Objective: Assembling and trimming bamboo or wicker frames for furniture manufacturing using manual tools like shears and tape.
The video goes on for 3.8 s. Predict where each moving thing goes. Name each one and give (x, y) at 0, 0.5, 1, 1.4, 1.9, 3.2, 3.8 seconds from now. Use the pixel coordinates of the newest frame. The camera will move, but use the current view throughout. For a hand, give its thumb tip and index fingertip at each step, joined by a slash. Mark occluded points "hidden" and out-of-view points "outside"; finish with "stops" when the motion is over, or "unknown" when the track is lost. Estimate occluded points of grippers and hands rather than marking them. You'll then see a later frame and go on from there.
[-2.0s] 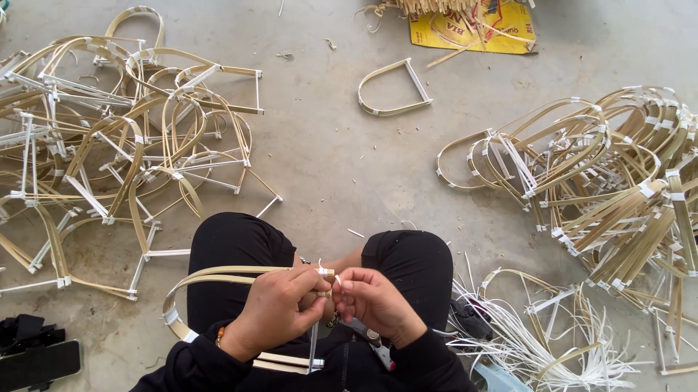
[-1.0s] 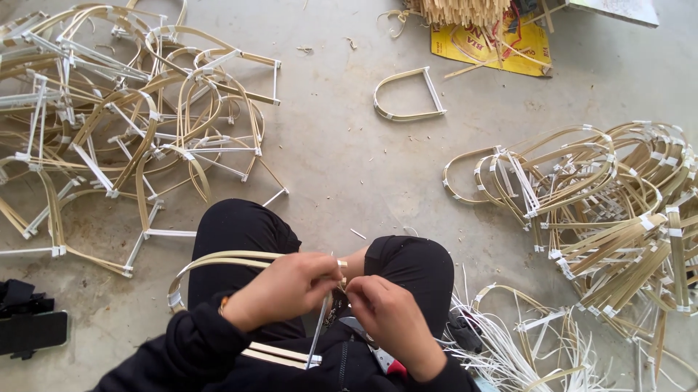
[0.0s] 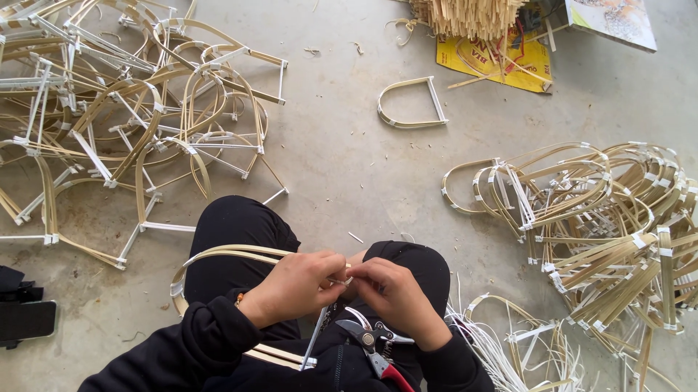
U-shaped bamboo frame with white crossbar: (255, 302) (259, 307) (257, 305) (254, 307) (255, 303) (292, 282) (261, 264)
left hand: (344, 288)/(338, 279) (337, 285)/(340, 274) (336, 287)/(349, 280) (330, 288)/(349, 280) (316, 280)/(338, 271) (293, 199)/(304, 180) (289, 217)/(305, 210)
right hand: (354, 284)/(349, 274) (352, 292)/(348, 275) (345, 290)/(339, 278) (338, 289)/(331, 287) (346, 285)/(342, 278) (374, 303)/(372, 268) (497, 347)/(497, 332)

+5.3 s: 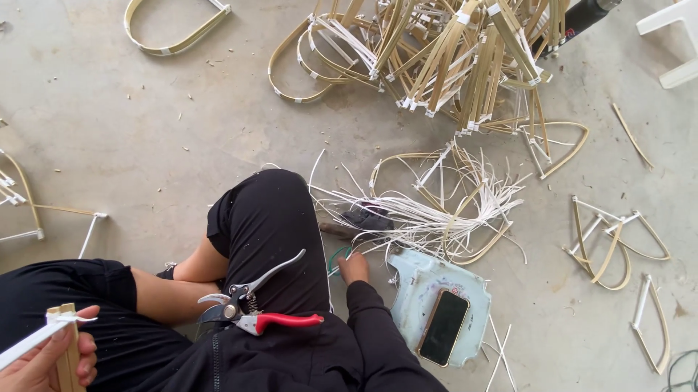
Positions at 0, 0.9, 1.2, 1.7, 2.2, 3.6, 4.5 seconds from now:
U-shaped bamboo frame with white crossbar: (44, 343) (61, 380) outside outside outside outside outside
green-handled scissors: (342, 257) (393, 241) (219, 290) (199, 296) (205, 272) (203, 279) (223, 340)
yellow rubber band: hidden hidden outside outside outside (1, 362) outside
left hand: (64, 331)/(87, 314) (115, 311)/(147, 295) (82, 329)/(138, 277) (108, 327)/(135, 291) (111, 306)/(132, 304) (118, 312)/(144, 307) (136, 338)/(155, 337)
right hand: (341, 259)/(349, 259) (413, 276)/(390, 268) (277, 300)/(253, 316) (185, 328)/(186, 262) (199, 289)/(178, 257) (193, 300)/(199, 274) (222, 335)/(237, 372)

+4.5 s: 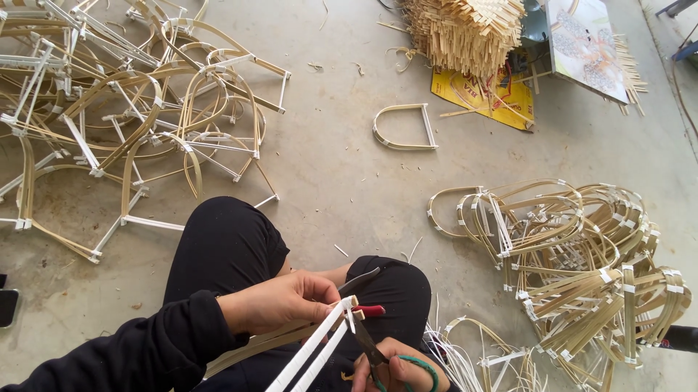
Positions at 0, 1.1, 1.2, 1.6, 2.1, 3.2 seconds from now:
U-shaped bamboo frame with white crossbar: (289, 348) (226, 306) (226, 306) (226, 306) (226, 306) (246, 292)
green-handled scissors: (382, 359) (395, 326) (395, 325) (394, 319) (398, 317) (370, 346)
yellow rubber band: (348, 377) (357, 321) (357, 320) (301, 225) hidden (144, 304)
left hand: (337, 309)/(339, 317) (349, 316)/(362, 313) (351, 324)/(362, 320) (291, 232)/(292, 228) (1, 340)/(6, 334) (321, 335)/(315, 346)
right hand: (400, 358)/(362, 391) (433, 317)/(376, 299) (432, 316)/(374, 300) (432, 304)/(372, 283) (438, 314)/(370, 284) (389, 366)/(331, 326)

